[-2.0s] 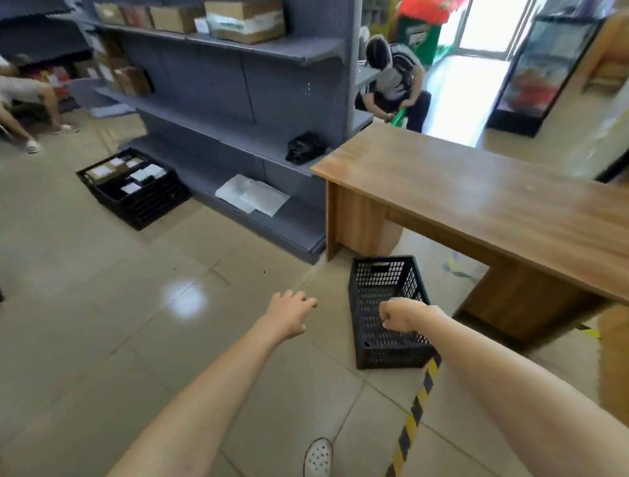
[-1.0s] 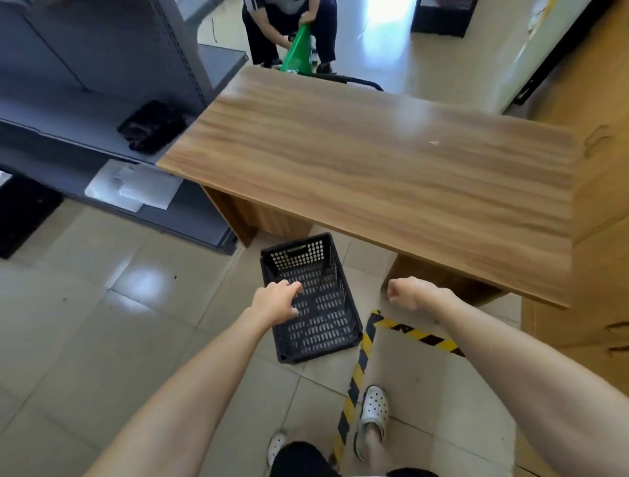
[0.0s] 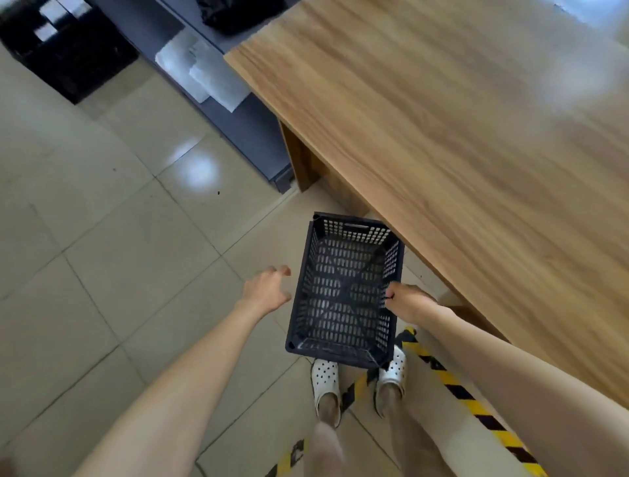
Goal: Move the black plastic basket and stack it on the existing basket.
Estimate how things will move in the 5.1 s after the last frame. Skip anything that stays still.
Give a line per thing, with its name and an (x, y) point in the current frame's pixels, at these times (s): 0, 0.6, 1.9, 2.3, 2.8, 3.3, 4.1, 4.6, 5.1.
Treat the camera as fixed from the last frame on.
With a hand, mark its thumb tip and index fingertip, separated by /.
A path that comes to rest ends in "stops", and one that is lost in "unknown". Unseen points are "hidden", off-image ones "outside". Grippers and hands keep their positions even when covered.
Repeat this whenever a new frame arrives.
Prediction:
black plastic basket: (345, 291) (348, 289) (286, 359) (238, 385) outside outside outside outside outside
left hand: (290, 292)/(289, 272) (312, 302)/(299, 284) (208, 364)/(210, 390) outside outside outside unknown
right hand: (387, 297)/(389, 301) (383, 300)/(394, 288) (324, 300)/(335, 311) (230, 302)/(262, 314) (27, 461)/(110, 421) outside unknown

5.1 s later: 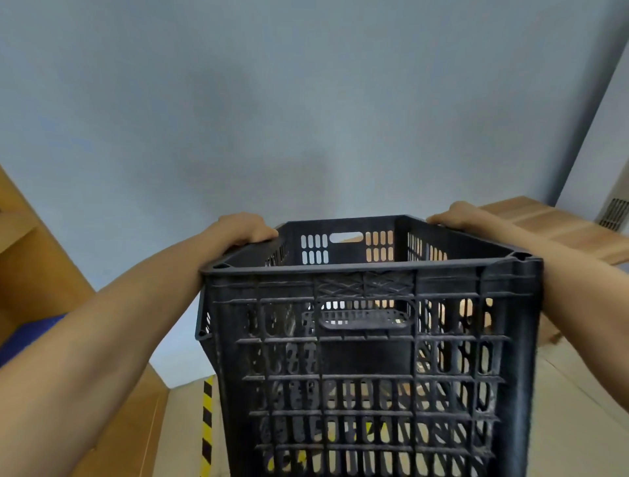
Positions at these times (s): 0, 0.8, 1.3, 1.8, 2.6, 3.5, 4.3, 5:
black plastic basket: (369, 344) (341, 300) (290, 252) (246, 240) (245, 243) (231, 250) (240, 249) (239, 249)
left hand: (274, 234)/(256, 242) (264, 211)/(250, 222) (214, 201)/(198, 204) (188, 197)/(175, 201) (193, 216)/(173, 217) (184, 219)/(159, 225) (190, 211)/(168, 225) (194, 212)/(168, 216)
right hand: (430, 222)/(441, 232) (414, 218)/(422, 223) (337, 191)/(352, 190) (287, 188)/(296, 187) (280, 187)/(290, 185) (274, 202)/(275, 192) (274, 197)/(281, 192) (266, 197)/(277, 186)

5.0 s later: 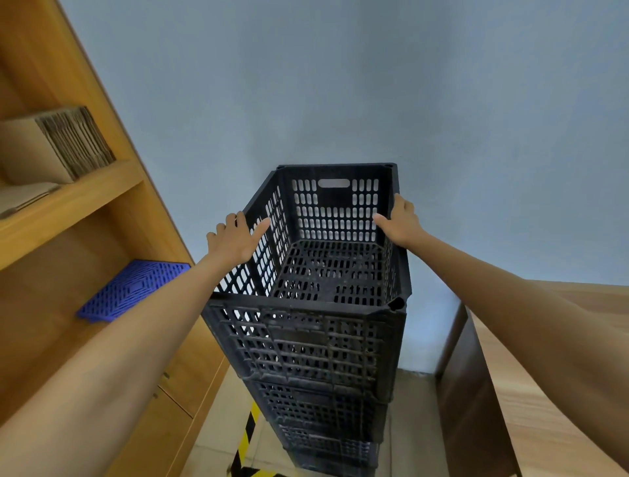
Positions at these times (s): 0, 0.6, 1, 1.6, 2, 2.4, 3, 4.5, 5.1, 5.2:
black plastic basket: (314, 283) (307, 276) (306, 267) (339, 271) (353, 272) (350, 269) (338, 277) (369, 300) (346, 294) (339, 288)
stack of black plastic baskets: (322, 425) (322, 425) (322, 425) (322, 425) (322, 425) (436, 386) (409, 412) (413, 458) (373, 451) (355, 445)
left hand: (266, 220)/(238, 213) (426, 234)/(393, 235) (418, 239)/(391, 234) (421, 227)/(397, 230) (411, 239)/(392, 254) (412, 237)/(391, 254) (393, 261)/(383, 268) (320, 300)/(297, 338) (279, 287)/(267, 333) (270, 284)/(259, 324)
right hand: (375, 215)/(397, 197) (415, 217)/(395, 204) (416, 223)/(393, 205) (394, 207)/(384, 207) (408, 216)/(381, 197) (403, 216)/(380, 189) (402, 228)/(400, 209) (413, 279)/(414, 260) (385, 277)/(403, 263) (377, 277)/(398, 265)

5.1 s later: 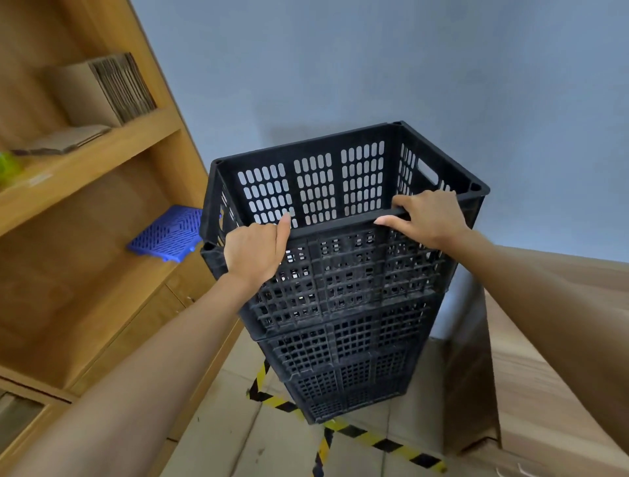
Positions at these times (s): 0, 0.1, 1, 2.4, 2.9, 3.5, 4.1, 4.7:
black plastic basket: (339, 231) (334, 226) (306, 199) (304, 181) (303, 181) (302, 184) (305, 188) (312, 191)
stack of black plastic baskets: (344, 359) (326, 352) (259, 296) (263, 263) (249, 259) (247, 272) (256, 286) (264, 292)
left hand: (279, 219)/(265, 254) (273, 217)/(259, 247) (254, 171)/(239, 199) (259, 157)/(243, 179) (263, 153)/(249, 181) (263, 160)/(244, 184) (267, 171)/(252, 188) (267, 169)/(261, 183)
right hand: (377, 218)/(402, 211) (370, 218)/(396, 212) (321, 199)/(351, 201) (317, 182)/(346, 189) (325, 179)/(358, 184) (323, 185)/(354, 193) (320, 186)/(355, 195) (331, 177)/(356, 183)

